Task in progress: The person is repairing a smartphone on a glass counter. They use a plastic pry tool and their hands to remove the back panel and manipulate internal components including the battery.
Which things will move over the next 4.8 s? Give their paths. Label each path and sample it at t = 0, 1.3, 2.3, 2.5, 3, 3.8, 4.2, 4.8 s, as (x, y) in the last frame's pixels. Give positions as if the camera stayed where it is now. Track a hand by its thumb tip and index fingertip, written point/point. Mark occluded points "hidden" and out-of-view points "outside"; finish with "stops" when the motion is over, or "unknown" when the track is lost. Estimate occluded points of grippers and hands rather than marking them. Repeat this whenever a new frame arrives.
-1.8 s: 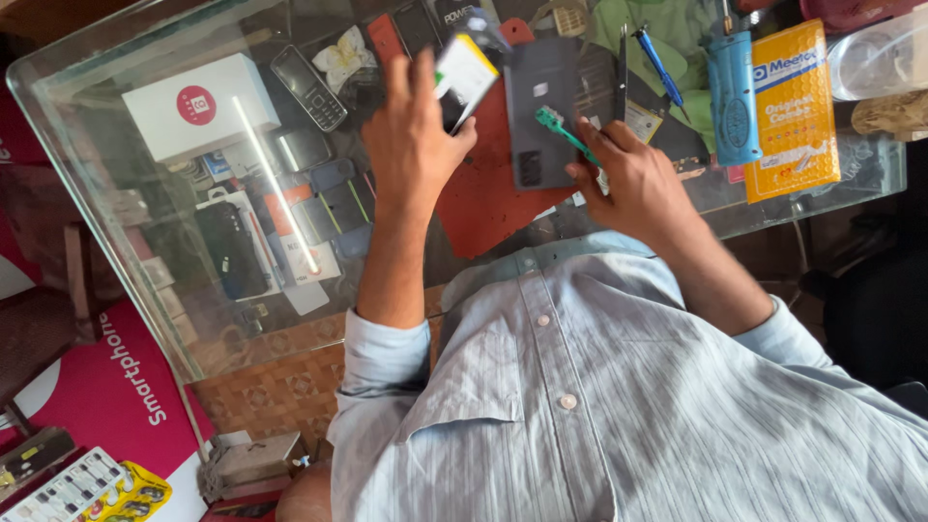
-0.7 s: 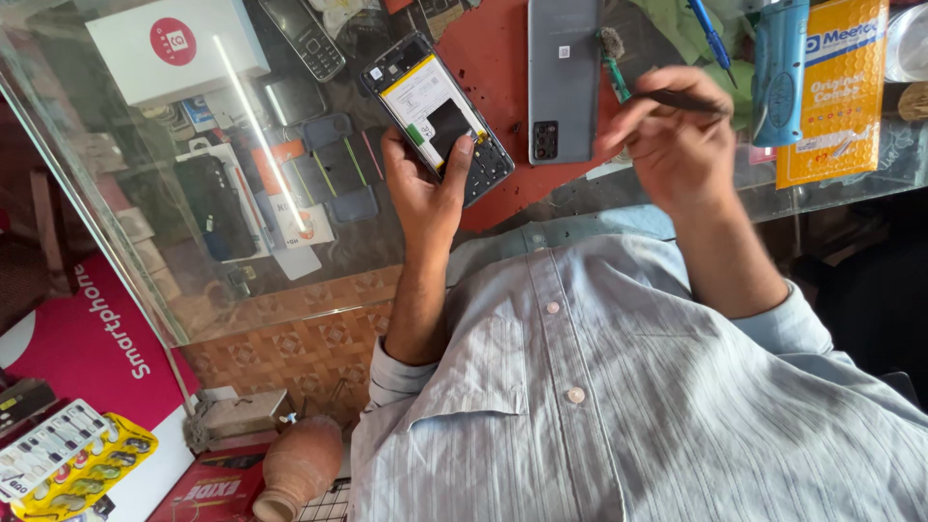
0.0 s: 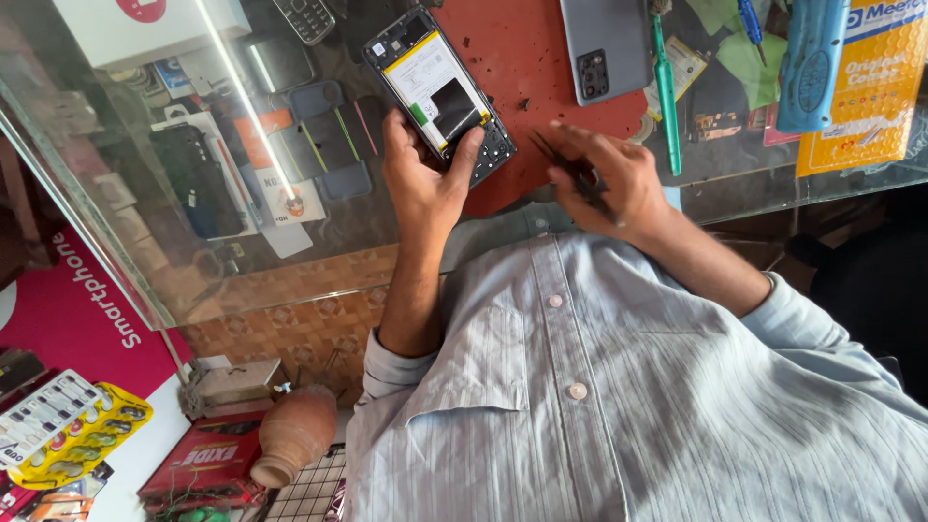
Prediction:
opened smartphone with exposed battery: (439, 96) (452, 96) (467, 102) stops
left hand: (476, 130)/(427, 94) (489, 130)/(426, 86) (497, 132)/(392, 74) stops
right hand: (566, 166)/(562, 128) (557, 162)/(556, 149) (554, 156)/(555, 146) (551, 155)/(555, 144) stops

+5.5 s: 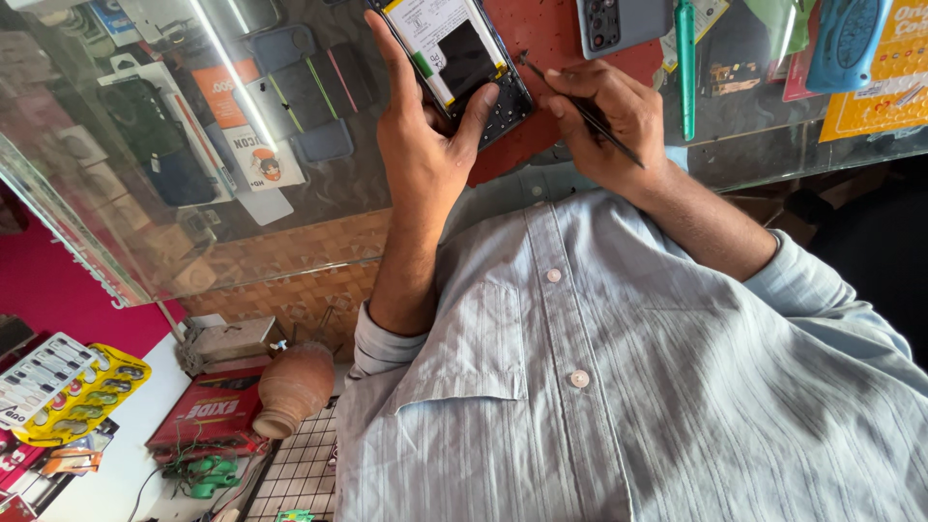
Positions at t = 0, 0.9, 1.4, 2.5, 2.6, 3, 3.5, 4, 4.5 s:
opened smartphone with exposed battery: (454, 46) (452, 45) (451, 46) (451, 44) (453, 42) (455, 45) (454, 44) (465, 42) (484, 54)
black tweezers-like pry tool: (587, 116) (593, 130) (589, 131) (584, 124) (591, 124) (591, 128) (588, 125) (591, 123) (606, 159)
left hand: (491, 85)/(365, 18) (490, 82)/(364, 20) (489, 84)/(364, 22) (491, 83)/(364, 15) (491, 83)/(365, 18) (493, 82)/(365, 17) (493, 86)/(368, 16) (510, 86)/(381, 13) (515, 96)/(449, 19)
right hand: (553, 96)/(559, 84) (550, 105)/(553, 95) (548, 107)/(552, 94) (544, 99)/(547, 88) (547, 101)/(550, 89) (549, 103)/(552, 89) (547, 101)/(551, 89) (552, 101)/(556, 81) (573, 122)/(578, 108)

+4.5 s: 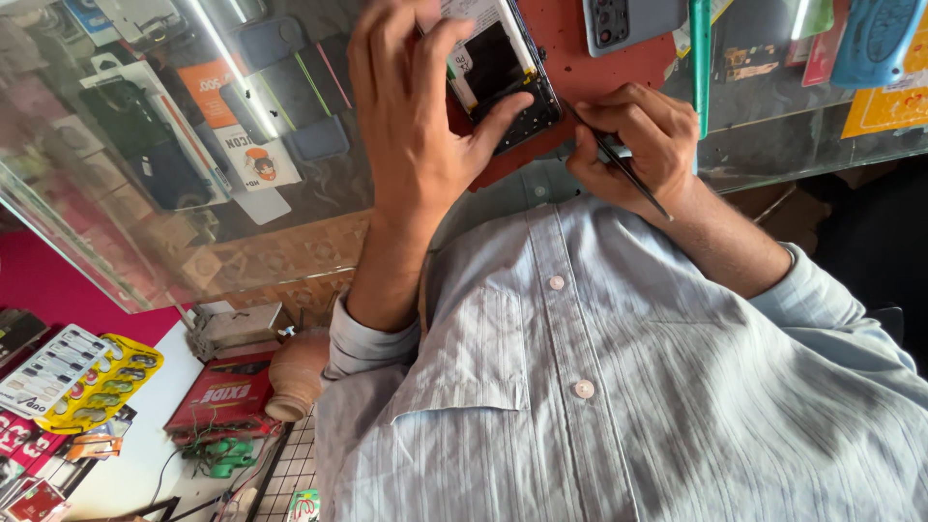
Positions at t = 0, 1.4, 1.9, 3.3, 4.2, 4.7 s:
opened smartphone with exposed battery: (486, 52) (475, 60) (464, 62) (456, 32) stops
black tweezers-like pry tool: (618, 162) (593, 142) (575, 146) (586, 121) stops
left hand: (520, 96)/(447, 16) (510, 90)/outside (502, 88)/outside (502, 53)/outside (508, 48)/outside (504, 38)/outside
right hand: (582, 122)/(588, 108) (553, 115)/(558, 104) (538, 117)/(548, 108) (545, 89)/(558, 80) stops

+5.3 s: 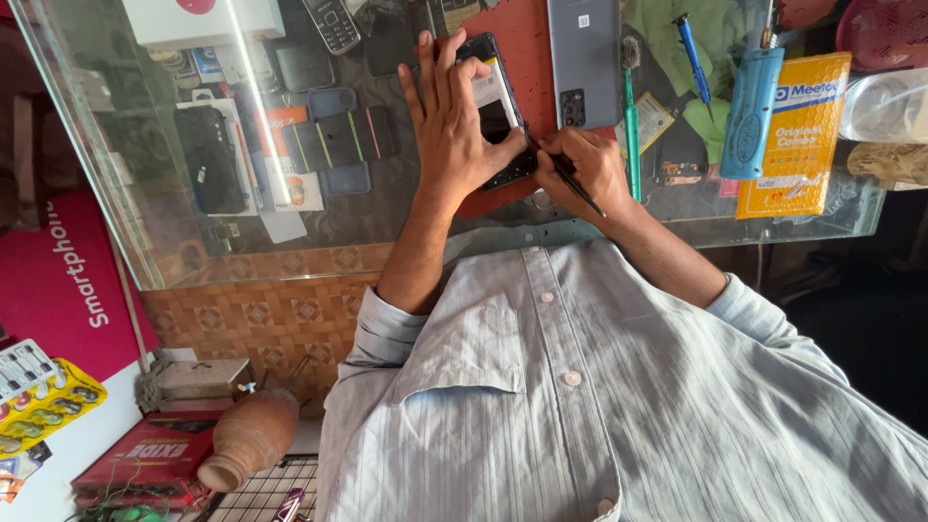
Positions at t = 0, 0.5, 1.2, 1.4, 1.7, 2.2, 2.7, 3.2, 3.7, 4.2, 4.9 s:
black tweezers-like pry tool: (570, 181) (564, 164) (570, 166) (572, 166) (572, 164) (584, 153) (598, 158) (580, 162) (566, 168) stops
left hand: (514, 127)/(482, 73) (515, 119)/(482, 70) (512, 112)/(484, 75) (507, 109)/(485, 73) (516, 105)/(482, 72) (506, 107)/(487, 68) (520, 129)/(520, 121) (518, 101)/(501, 105) (512, 136)/(490, 71) (511, 132)/(489, 75) (513, 128)/(487, 71)
right hand: (541, 155)/(553, 153) (536, 143)/(546, 138) (538, 138)/(547, 133) (540, 138)/(547, 133) (539, 138)/(545, 131) (552, 126)/(556, 121) (570, 128)/(568, 133) (553, 139)/(557, 139) (536, 145)/(545, 143) stops

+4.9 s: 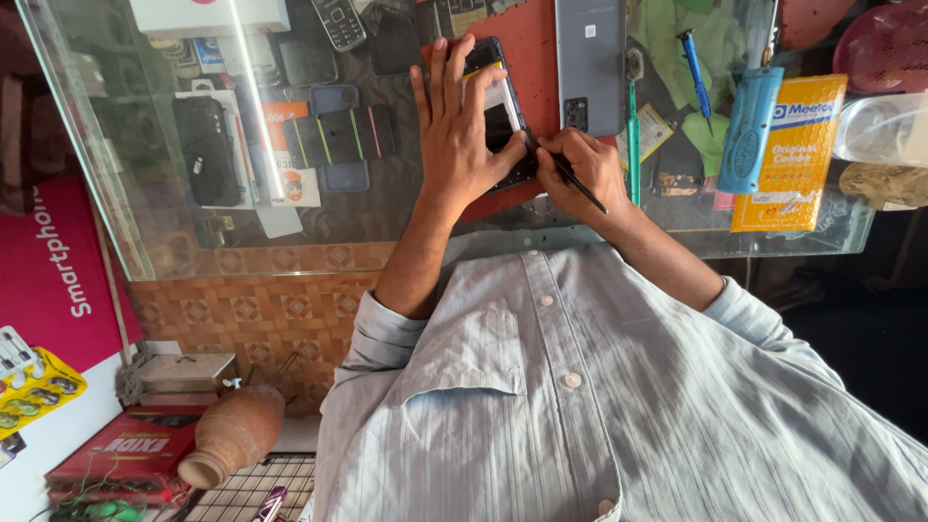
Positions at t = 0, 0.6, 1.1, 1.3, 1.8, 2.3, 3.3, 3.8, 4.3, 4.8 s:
left hand: (520, 131)/(497, 74) (522, 130)/(499, 75) (519, 125)/(499, 75) (520, 117)/(498, 73) (511, 109)/(498, 72) (512, 108)/(500, 72) (511, 108)/(501, 71) (510, 108)/(502, 71) stops

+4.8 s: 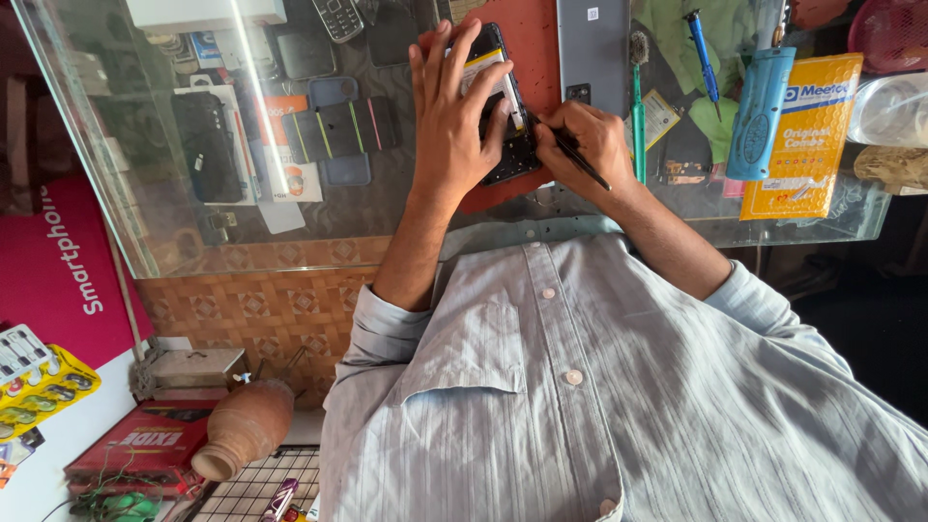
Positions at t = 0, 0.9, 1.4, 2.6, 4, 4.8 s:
black tweezers-like pry tool: (573, 154) (586, 149) (579, 161) (606, 143) stops
left hand: (502, 101)/(507, 65) (519, 105)/(512, 106) (511, 110)/(500, 83) (522, 89)/(512, 99) (527, 120)/(522, 113) (481, 73)/(474, 67)
right hand: (539, 129)/(551, 126) (557, 125)/(559, 117) (548, 139)/(552, 120) (580, 123)/(572, 110) (578, 107)/(576, 116) (577, 106)/(573, 113)

